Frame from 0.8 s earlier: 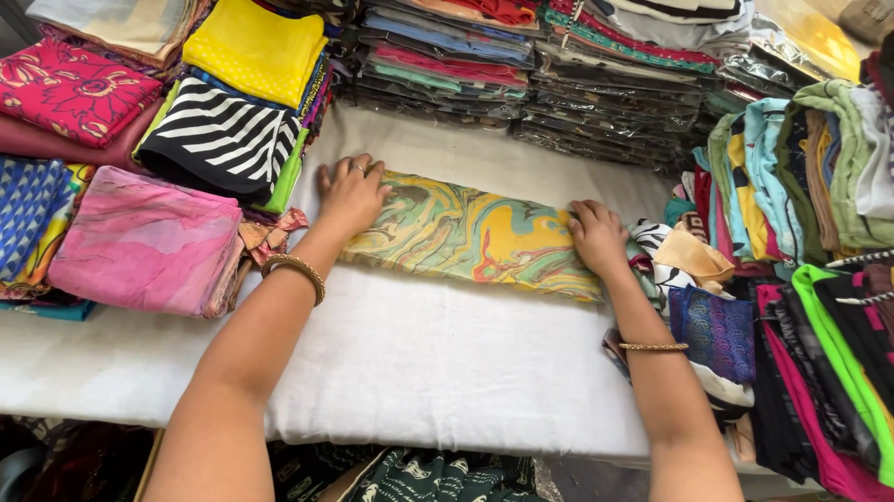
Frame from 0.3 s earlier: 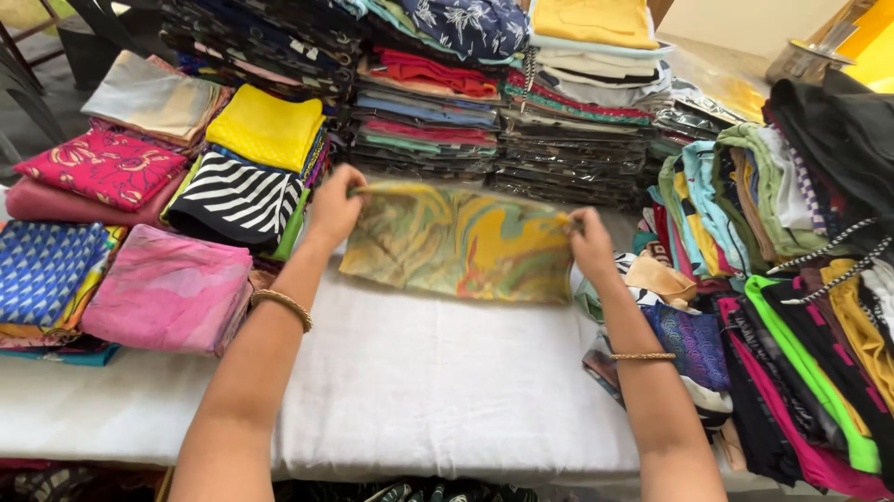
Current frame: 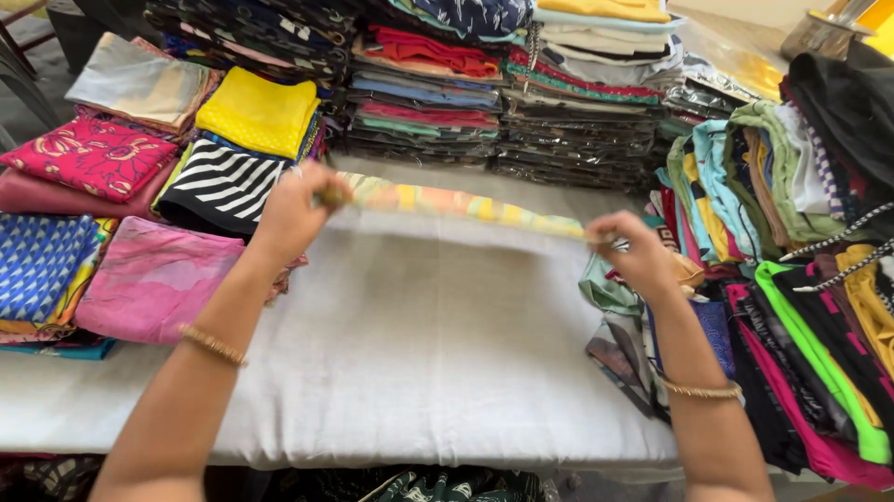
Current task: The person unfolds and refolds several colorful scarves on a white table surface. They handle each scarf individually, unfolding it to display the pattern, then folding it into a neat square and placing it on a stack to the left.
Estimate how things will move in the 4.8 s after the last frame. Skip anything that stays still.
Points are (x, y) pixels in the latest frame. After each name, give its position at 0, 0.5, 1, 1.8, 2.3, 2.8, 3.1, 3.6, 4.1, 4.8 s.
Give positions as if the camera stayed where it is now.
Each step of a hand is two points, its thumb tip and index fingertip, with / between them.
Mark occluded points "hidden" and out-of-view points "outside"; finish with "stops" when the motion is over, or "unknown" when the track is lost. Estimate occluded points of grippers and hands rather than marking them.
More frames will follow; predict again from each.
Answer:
yellow and green marbled scarf: (461, 206) (451, 263) (457, 261) (460, 264) (462, 264) (458, 263) (451, 257) (396, 263) (400, 251) (419, 258)
left hand: (335, 198)/(339, 178) (349, 268)/(351, 258) (359, 235)/(346, 234) (375, 257)/(364, 220) (428, 305)/(436, 273) (472, 309)/(474, 273) (477, 308)/(481, 274) (484, 332)/(457, 293) (451, 291)/(428, 250) (446, 326)/(426, 277)
right hand: (592, 247)/(595, 228) (571, 295)/(559, 286) (551, 264)/(560, 262) (550, 272)/(570, 260) (569, 258)/(572, 254) (562, 259)/(567, 241) (534, 215)/(536, 197) (363, 239)/(358, 224) (475, 233)/(459, 222) (468, 248)/(462, 244)

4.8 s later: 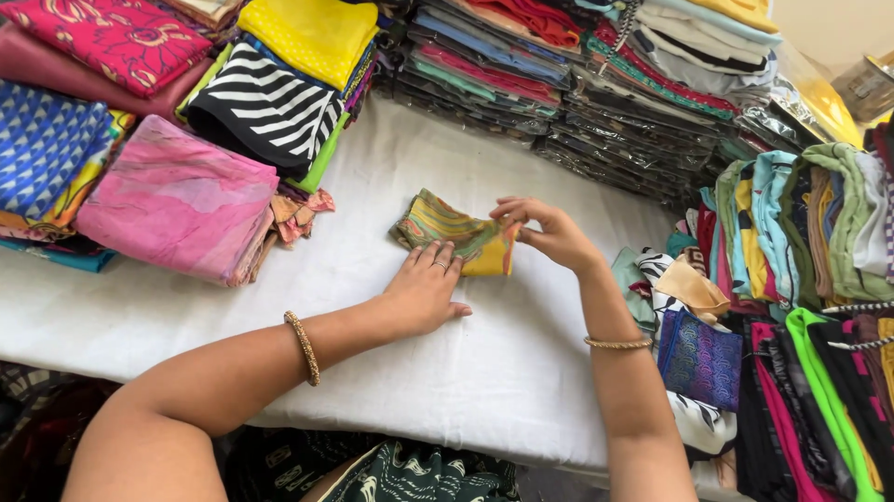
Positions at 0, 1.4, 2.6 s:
yellow and green marbled scarf: (454, 234) (430, 206) (464, 251)
left hand: (468, 312)/(455, 255) (462, 273)/(438, 237) (461, 245)/(450, 230)
right hand: (509, 236)/(505, 230) (472, 159)/(470, 140) (470, 243)/(465, 209)

